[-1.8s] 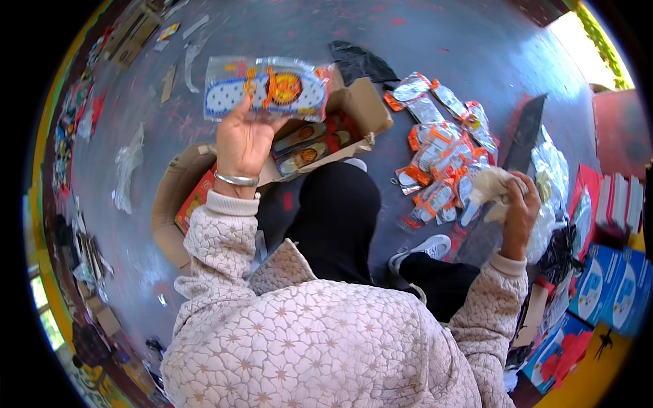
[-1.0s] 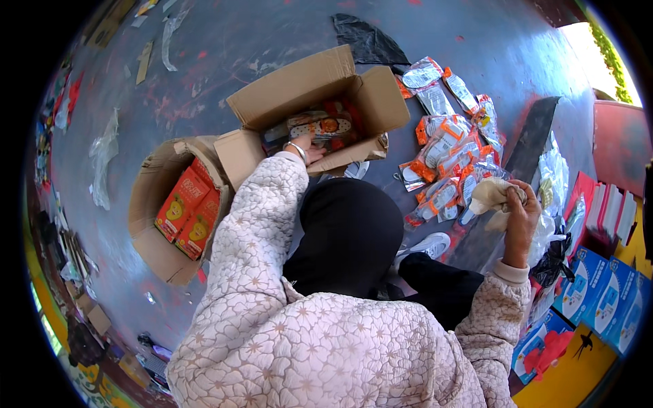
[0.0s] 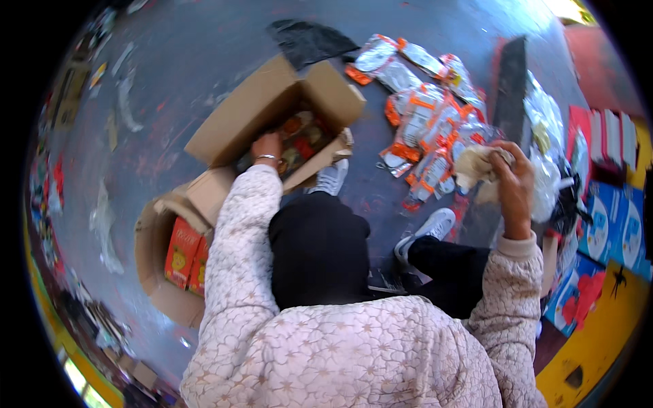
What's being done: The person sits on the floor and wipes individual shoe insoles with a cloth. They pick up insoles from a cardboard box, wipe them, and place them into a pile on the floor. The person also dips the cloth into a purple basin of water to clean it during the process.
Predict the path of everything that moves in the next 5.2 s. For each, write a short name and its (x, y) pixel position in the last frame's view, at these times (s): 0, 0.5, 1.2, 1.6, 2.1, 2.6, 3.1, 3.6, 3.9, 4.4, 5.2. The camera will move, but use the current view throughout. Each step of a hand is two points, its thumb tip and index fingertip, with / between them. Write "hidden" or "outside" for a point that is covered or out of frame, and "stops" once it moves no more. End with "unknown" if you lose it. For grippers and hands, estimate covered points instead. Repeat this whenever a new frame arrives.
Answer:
cream wiping cloth: (477, 169) (534, 161) (504, 192) hidden hidden hidden (429, 170) (446, 158) (456, 151) (473, 139) (518, 207)
packaged leopard-print insoles: hidden hidden hidden hidden (468, 136) (469, 135) (469, 135) (477, 142) (473, 152) (481, 120) (504, 187)
packaged white insoles with yellow emblem: hidden (442, 125) (442, 125) (442, 125) (442, 125) (442, 125) (419, 150) (432, 156) (432, 156) (432, 156) hidden
orange-trimmed insole pack with barcode: hidden (471, 164) (471, 164) (471, 164) (471, 164) (456, 169) stops
packaged grey-blue insoles: hidden (466, 166) (466, 166) (466, 166) (466, 164) (461, 156) (471, 144) (481, 133) (487, 126) hidden hidden
left hand: (279, 141)/(274, 138) (276, 150)/(270, 136) (395, 246)/(406, 229) (398, 243)/(412, 226) (403, 239)/(412, 224) (399, 242)/(413, 224) (394, 244)/(411, 224) (397, 242)/(409, 224) (399, 241)/(410, 224) (407, 243)/(417, 228) (507, 202)/(504, 186)
right hand: (494, 153)/(491, 148) (555, 152)/(551, 143) (516, 167)/(514, 163) (458, 157)/(461, 145) (460, 156)/(460, 155) (454, 171)/(458, 168) (431, 154)/(428, 152) (459, 144)/(463, 128) (455, 154)/(461, 148) (482, 123)/(480, 120) (533, 164)/(524, 158)

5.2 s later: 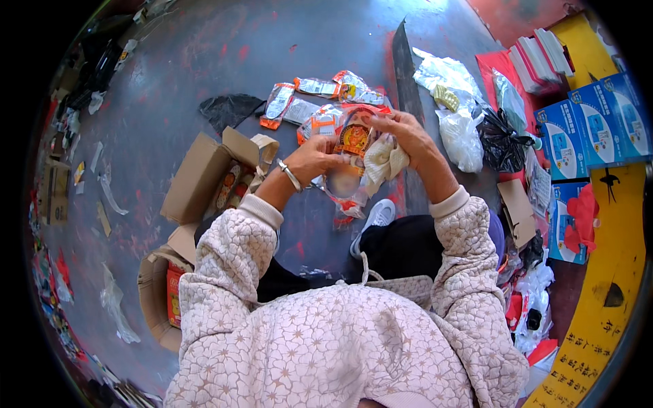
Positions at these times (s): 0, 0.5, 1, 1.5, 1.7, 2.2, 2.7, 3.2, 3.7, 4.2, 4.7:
cream wiping cloth: (384, 160) (374, 157) (378, 150) (353, 187) (353, 185) (372, 140) (359, 137) (307, 127) (325, 117) (375, 160) (379, 156)
packaged leopard-print insoles: (352, 151) (344, 155) (339, 153) (297, 123) (293, 120) (285, 120) (283, 111) (279, 119) (314, 131) (339, 144) (348, 146)
left hand: (352, 160)/(357, 151) (339, 172)/(340, 158) (334, 154)/(340, 153) (296, 128)/(306, 126) (294, 124)/(304, 121) (285, 120)/(304, 114) (278, 115)/(306, 105) (275, 123)/(297, 113) (311, 135)/(323, 132) (331, 146)/(341, 153) (337, 173)/(340, 158)
right hand: (373, 121)/(369, 121) (375, 110)/(370, 117) (389, 107)/(380, 113) (336, 151)/(337, 155) (336, 161)/(342, 161) (372, 113)/(375, 112) (367, 123)/(367, 111) (331, 148)/(325, 132) (341, 132)/(334, 114) (363, 123)/(359, 128) (372, 112)/(365, 116)

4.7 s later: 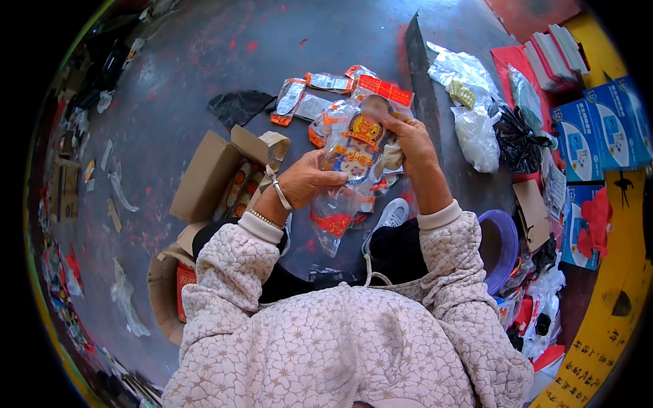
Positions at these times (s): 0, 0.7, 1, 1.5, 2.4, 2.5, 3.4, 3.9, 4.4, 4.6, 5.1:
cream wiping cloth: (392, 156) (380, 104) (432, 94) (355, 138) (405, 159) (398, 165) (394, 144) (363, 191) (357, 158) (375, 159) (386, 166)
packaged leopard-print insoles: (359, 146) (365, 156) (342, 144) (348, 149) (360, 168) (355, 175) (322, 154) (276, 117) (315, 124) (324, 144) (333, 167)
left hand: (347, 174)/(351, 158) (344, 186)/(349, 150) (337, 170)/(335, 149) (337, 175)/(336, 143) (333, 174)/(345, 166) (330, 152)/(349, 158) (310, 130)/(311, 127) (262, 108)/(256, 105) (297, 129)/(296, 114) (304, 148)/(310, 145) (302, 126)/(330, 123)
right hand: (385, 110)/(377, 114) (396, 112)/(394, 106) (433, 101)/(436, 93) (372, 140)/(372, 130) (393, 108)/(385, 113) (382, 116)/(375, 122) (399, 112)/(402, 122) (347, 152)/(348, 161) (376, 106)/(350, 120) (381, 107)/(360, 102) (375, 117)/(357, 98)

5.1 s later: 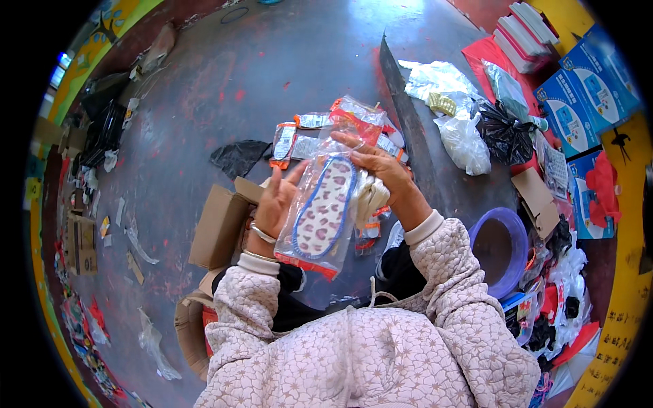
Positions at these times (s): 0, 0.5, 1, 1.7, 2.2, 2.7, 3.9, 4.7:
cream wiping cloth: (371, 195) (387, 153) (326, 160) (343, 166) (310, 171) hidden (379, 190) (355, 210)
packaged leopard-print insoles: (324, 204) (319, 212) (330, 218) (331, 235) (324, 214) (291, 188) (335, 215) (335, 210)
left hand: (291, 174)/(316, 166) (312, 195)/(331, 170) (327, 206)/(336, 174) (328, 242)/(339, 186) (299, 180)/(325, 177) (266, 169)/(294, 156) (336, 223)/(348, 183) (317, 181)/(330, 164)
right hand: (352, 153)/(335, 139) (388, 125)/(385, 124) (341, 163)/(342, 158) (350, 159)/(352, 155) (318, 188)/(315, 183) (356, 218)/(348, 217) (362, 148)/(355, 157) (335, 174)/(334, 190)

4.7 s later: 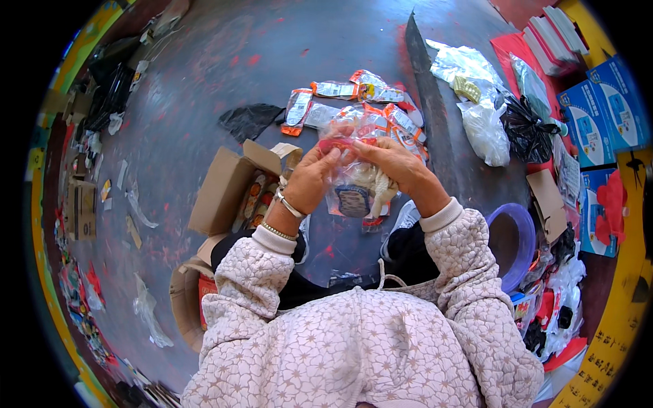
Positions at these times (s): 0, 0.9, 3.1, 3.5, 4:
cream wiping cloth: (373, 184) (400, 172) (343, 185) (353, 169) (373, 135)
packaged leopard-print insoles: (352, 182) (350, 182) (267, 168) (270, 169) (328, 179)
left hand: (336, 147)/(351, 131) (338, 148)/(358, 148) (237, 130)/(258, 126) (243, 125)/(263, 125) (320, 146)/(336, 148)
right hand: (356, 142)/(352, 159) (380, 141)/(381, 135) (332, 194)/(330, 189) (324, 195)/(332, 187) (378, 107)/(379, 110)

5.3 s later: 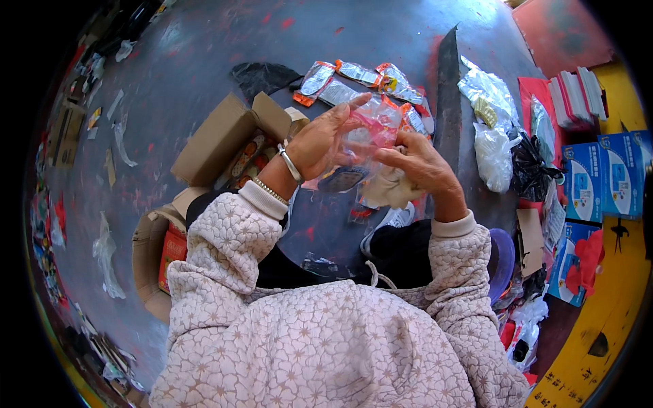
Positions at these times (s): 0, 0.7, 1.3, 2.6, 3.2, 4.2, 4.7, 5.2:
cream wiping cloth: (390, 188) (406, 166) (422, 175) (401, 186) (395, 176) (437, 171) (421, 132) (348, 106)
packaged leopard-print insoles: (357, 148) (373, 154) (356, 176) (364, 168) (357, 157) (356, 155) (358, 144) (352, 155)
left hand: (345, 99)/(367, 100) (372, 165)/(380, 150) (373, 156)/(381, 149) (366, 139)/(371, 141) (352, 110)/(354, 113) (356, 143)/(359, 138) (351, 135)/(358, 118) (349, 129)/(353, 118)
right hand: (384, 143)/(381, 152) (415, 116)/(403, 111) (427, 127)/(410, 115) (391, 138)/(390, 136) (381, 140)/(383, 140) (431, 130)/(427, 131) (425, 113)/(429, 110) (353, 134)/(351, 119)

